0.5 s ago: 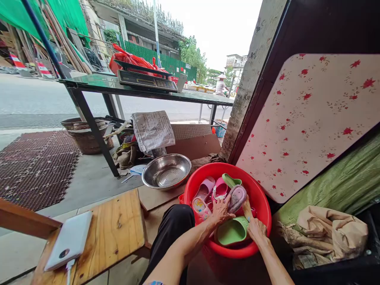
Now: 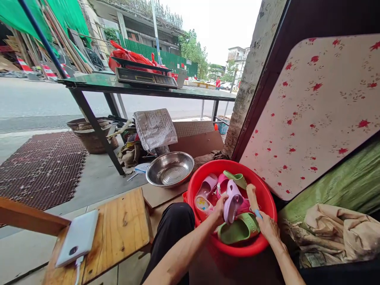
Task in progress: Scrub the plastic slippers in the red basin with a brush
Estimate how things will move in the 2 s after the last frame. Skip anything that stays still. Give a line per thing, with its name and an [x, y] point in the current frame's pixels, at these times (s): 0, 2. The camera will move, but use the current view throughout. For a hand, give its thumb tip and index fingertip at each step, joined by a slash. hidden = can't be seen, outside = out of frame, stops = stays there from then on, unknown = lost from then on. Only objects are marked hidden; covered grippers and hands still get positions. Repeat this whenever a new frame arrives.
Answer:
light purple plastic slipper: [232, 202] [225, 207]
long-handled scrub brush: [254, 202] [241, 209]
left hand: [229, 196]/[236, 201] [227, 207]/[225, 205]
right hand: [259, 218]/[256, 214] [250, 223]/[246, 219]

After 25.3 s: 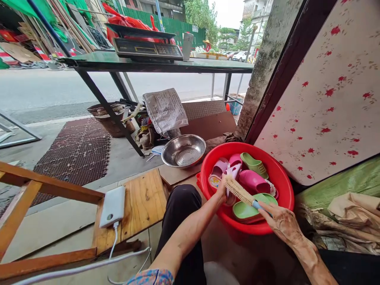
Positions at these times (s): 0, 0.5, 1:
long-handled scrub brush: [243, 195] [253, 178] [242, 194]
right hand: [262, 210]/[256, 205] [264, 190]/[262, 188] [260, 208]/[254, 203]

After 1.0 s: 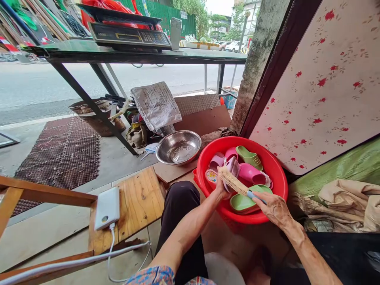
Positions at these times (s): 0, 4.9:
light purple plastic slipper: [230, 172] [238, 184]
long-handled scrub brush: [239, 186] [256, 180]
left hand: [220, 167]/[232, 172] [237, 201]/[234, 178]
right hand: [256, 198]/[250, 193] [264, 192]/[263, 191]

